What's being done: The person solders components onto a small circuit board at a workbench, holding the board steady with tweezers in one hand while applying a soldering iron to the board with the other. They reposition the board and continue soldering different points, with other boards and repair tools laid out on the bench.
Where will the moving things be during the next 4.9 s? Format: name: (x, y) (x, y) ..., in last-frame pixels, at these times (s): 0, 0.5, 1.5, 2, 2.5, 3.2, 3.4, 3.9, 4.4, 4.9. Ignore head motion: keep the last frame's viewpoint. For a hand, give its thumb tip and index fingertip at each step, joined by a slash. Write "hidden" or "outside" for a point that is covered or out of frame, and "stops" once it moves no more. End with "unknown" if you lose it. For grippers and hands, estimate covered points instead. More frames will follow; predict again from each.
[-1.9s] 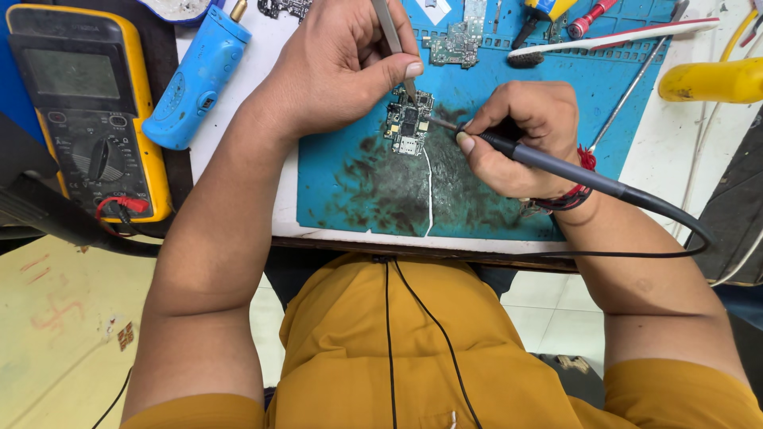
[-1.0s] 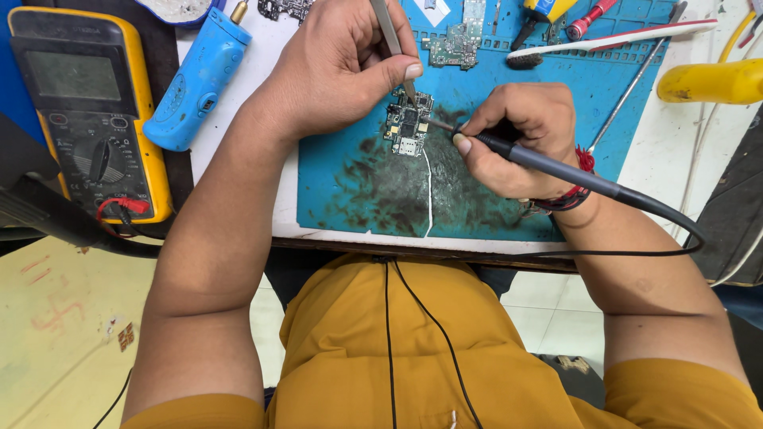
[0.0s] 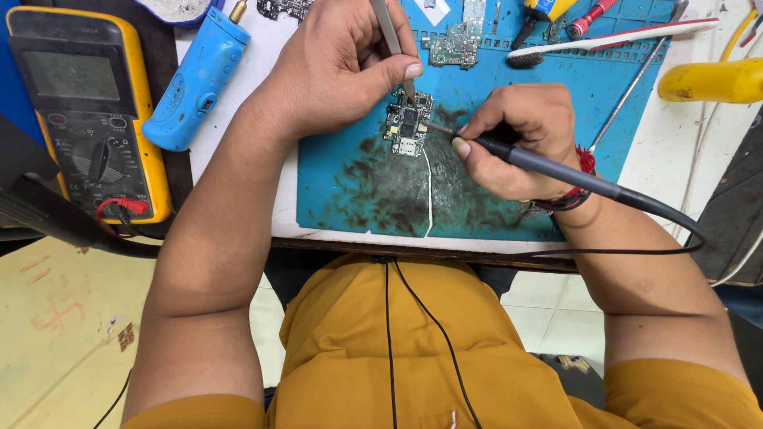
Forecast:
grey soldering iron: (548, 167) (545, 158) (556, 206) stops
metal tweezers: (390, 33) (383, 20) (414, 100) (414, 101) (417, 102) (419, 103) (419, 102) (418, 99) (420, 100) (421, 106)
left hand: (413, 65)/(404, 60) (414, 69)/(405, 63) (436, 125)/(427, 120) (435, 127)/(427, 123) (438, 127)/(431, 122) (440, 128)/(432, 124) (438, 127)/(431, 122) (438, 124)/(430, 119) (440, 125)/(432, 118) (443, 131)/(435, 127)
right hand: (461, 141)/(475, 137) (459, 139)/(474, 132) (480, 182)/(488, 182) (480, 184)/(488, 185) (481, 184)/(490, 184) (481, 184)/(489, 183) (481, 181)/(488, 180) (483, 177)/(490, 178) (484, 177)/(491, 176) (485, 181)/(492, 182)

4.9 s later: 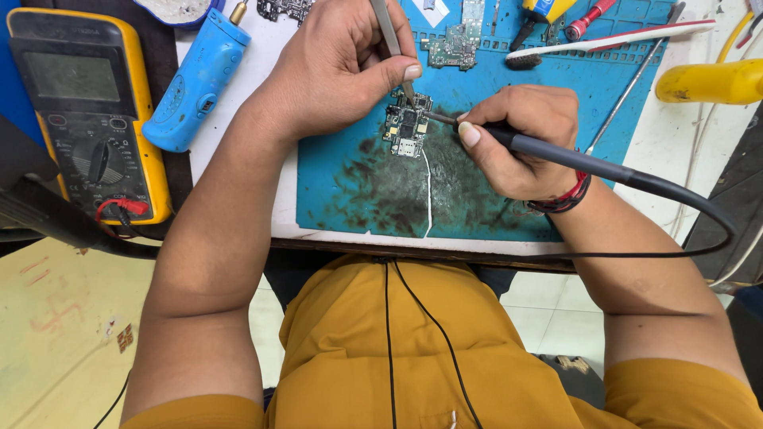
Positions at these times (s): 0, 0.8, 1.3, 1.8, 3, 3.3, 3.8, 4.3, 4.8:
grey soldering iron: (552, 153) (553, 149) (558, 145) (560, 140) (566, 132) stops
metal tweezers: (390, 33) (390, 29) (392, 24) (393, 18) (393, 9) stops
left hand: (416, 65)/(407, 59) (415, 61)/(406, 52) (416, 57)/(407, 48) (418, 50)/(409, 41) (417, 44)/(408, 35) (419, 41)/(409, 31) (420, 45)/(411, 35) (424, 43)/(412, 34) (424, 39)/(414, 30)
right hand: (465, 125)/(473, 125) (466, 123)/(474, 120) (470, 119)/(478, 119) (472, 114)/(482, 114) (476, 104)/(486, 104) stops

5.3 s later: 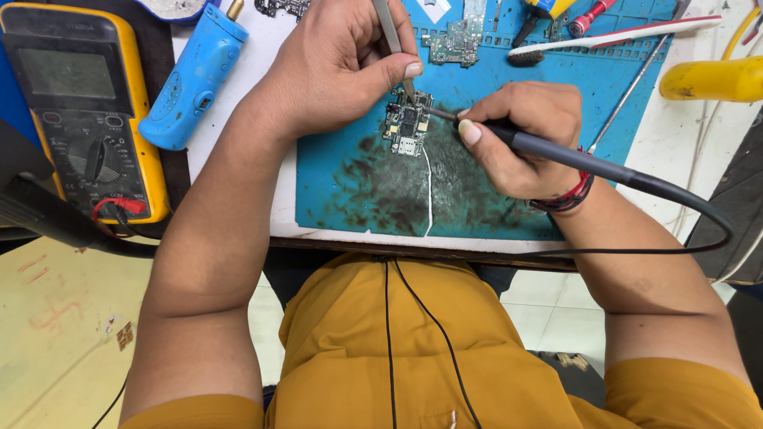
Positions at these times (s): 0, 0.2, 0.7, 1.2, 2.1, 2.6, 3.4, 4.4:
grey soldering iron: (552, 151) (553, 153) (553, 153) (555, 151) (563, 138) (565, 130) (564, 119) (457, 139)
metal tweezers: (391, 32) (393, 34) (394, 32) (395, 29) (398, 12) (399, 2) outside outside
small dark circuit board with SIM slot: (407, 122) (407, 122) (407, 122) (407, 122) (407, 122) (407, 122) (407, 122) (372, 109)
left hand: (416, 62)/(407, 53) (417, 64)/(408, 55) (418, 64)/(409, 55) (420, 59)/(411, 51) (422, 44)/(413, 35) (424, 35)/(414, 25) (422, 26)/(412, 16) (342, 25)/(330, 19)
right hand: (464, 124)/(474, 121) (466, 128)/(476, 128) (467, 129)/(476, 126) (469, 128)/(476, 125) (473, 114)/(481, 111) (472, 106)/(480, 104) (470, 93)/(481, 90) (412, 121)/(397, 56)

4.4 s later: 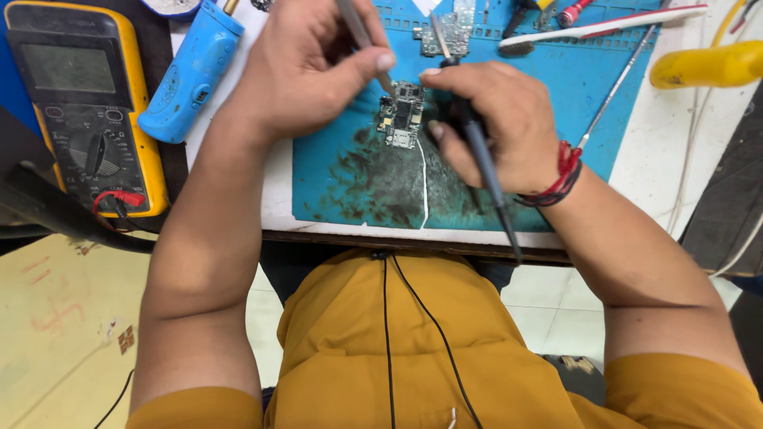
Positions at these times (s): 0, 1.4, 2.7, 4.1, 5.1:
grey soldering iron: (475, 137) (557, 193) (526, 175) stops
metal tweezers: (359, 31) (384, 63) (388, 48) stops
small dark circuit board with SIM slot: (402, 114) (402, 137) (398, 116) stops
left hand: (387, 51)/(379, 47) (412, 78)/(405, 73) (414, 75)/(400, 72) (411, 75)/(399, 70) (411, 72)/(402, 66)
right hand: (437, 124)/(429, 74) (486, 148)/(492, 144) (452, 143)/(459, 139) stops

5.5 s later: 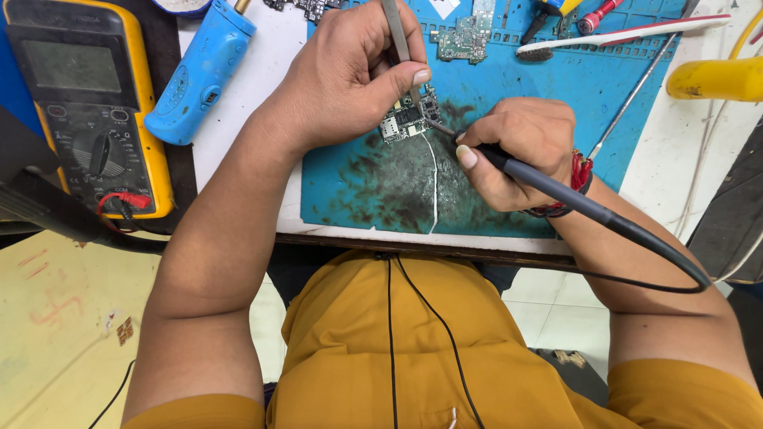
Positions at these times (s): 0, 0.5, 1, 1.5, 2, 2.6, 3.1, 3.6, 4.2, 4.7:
grey soldering iron: (542, 182) (543, 180) (542, 180) (564, 174) (566, 170) (566, 169) (563, 173) (561, 177) stops
right hand: (464, 144)/(472, 140) (465, 142)/(472, 138) (465, 141)/(472, 139) (480, 136)/(487, 134) (483, 131)/(494, 131) (484, 131)/(495, 131) (482, 138)/(490, 138) stops

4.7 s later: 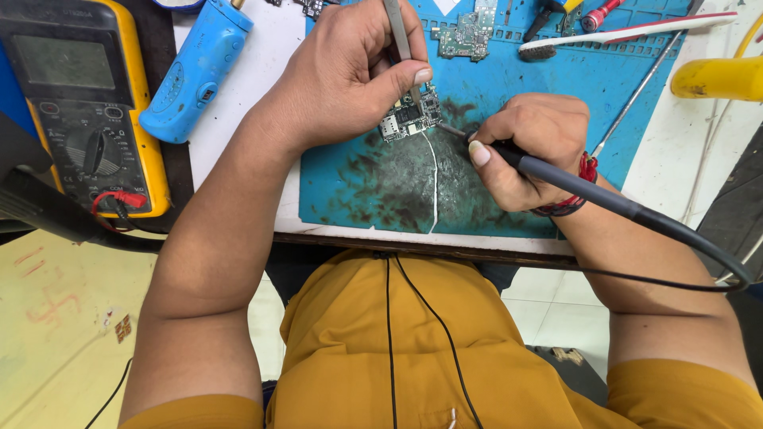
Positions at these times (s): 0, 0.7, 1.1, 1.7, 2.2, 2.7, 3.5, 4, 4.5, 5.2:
grey soldering iron: (560, 179) (561, 169) (481, 136) (478, 131) (522, 134) (535, 127) (551, 158) (545, 157) stops
right hand: (478, 141)/(487, 142) (493, 123)/(492, 114) (431, 136)/(464, 74) (449, 109)/(472, 66) (483, 106)/(522, 56) (496, 96)/(530, 45) (480, 126)/(489, 117) stops

